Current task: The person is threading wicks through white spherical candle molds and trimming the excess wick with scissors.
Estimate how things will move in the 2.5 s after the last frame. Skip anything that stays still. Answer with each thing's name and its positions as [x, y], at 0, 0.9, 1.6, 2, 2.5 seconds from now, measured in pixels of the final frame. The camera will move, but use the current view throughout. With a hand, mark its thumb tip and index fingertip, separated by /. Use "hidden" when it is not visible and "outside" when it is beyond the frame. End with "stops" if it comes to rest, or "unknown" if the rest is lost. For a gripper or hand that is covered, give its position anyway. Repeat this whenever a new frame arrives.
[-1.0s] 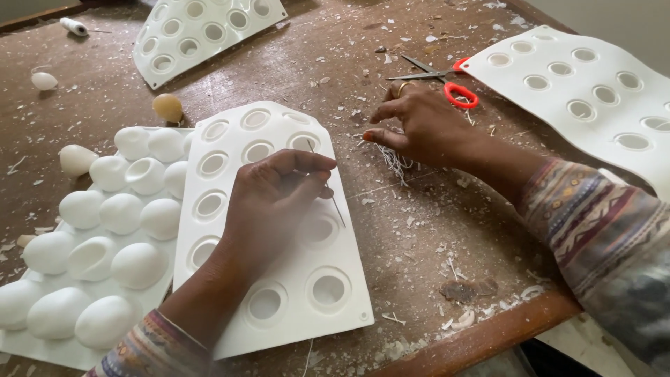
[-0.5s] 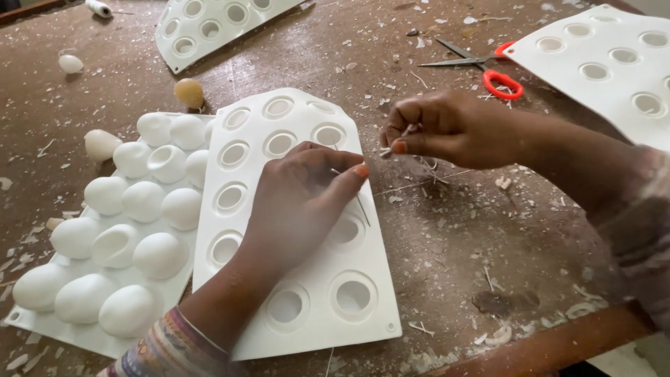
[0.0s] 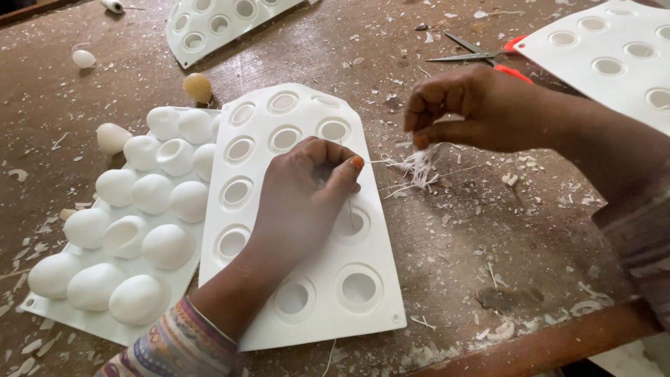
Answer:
long metal needle: [349, 201] [355, 189] [357, 183] stops
bunch of white cut wicks: [417, 169] [433, 144] [436, 140] [431, 137] [430, 140]
right hand: [420, 143]/[414, 133] [437, 97]/[432, 70] [433, 90]/[440, 99] [448, 46]/[437, 54] [424, 107]/[430, 105]

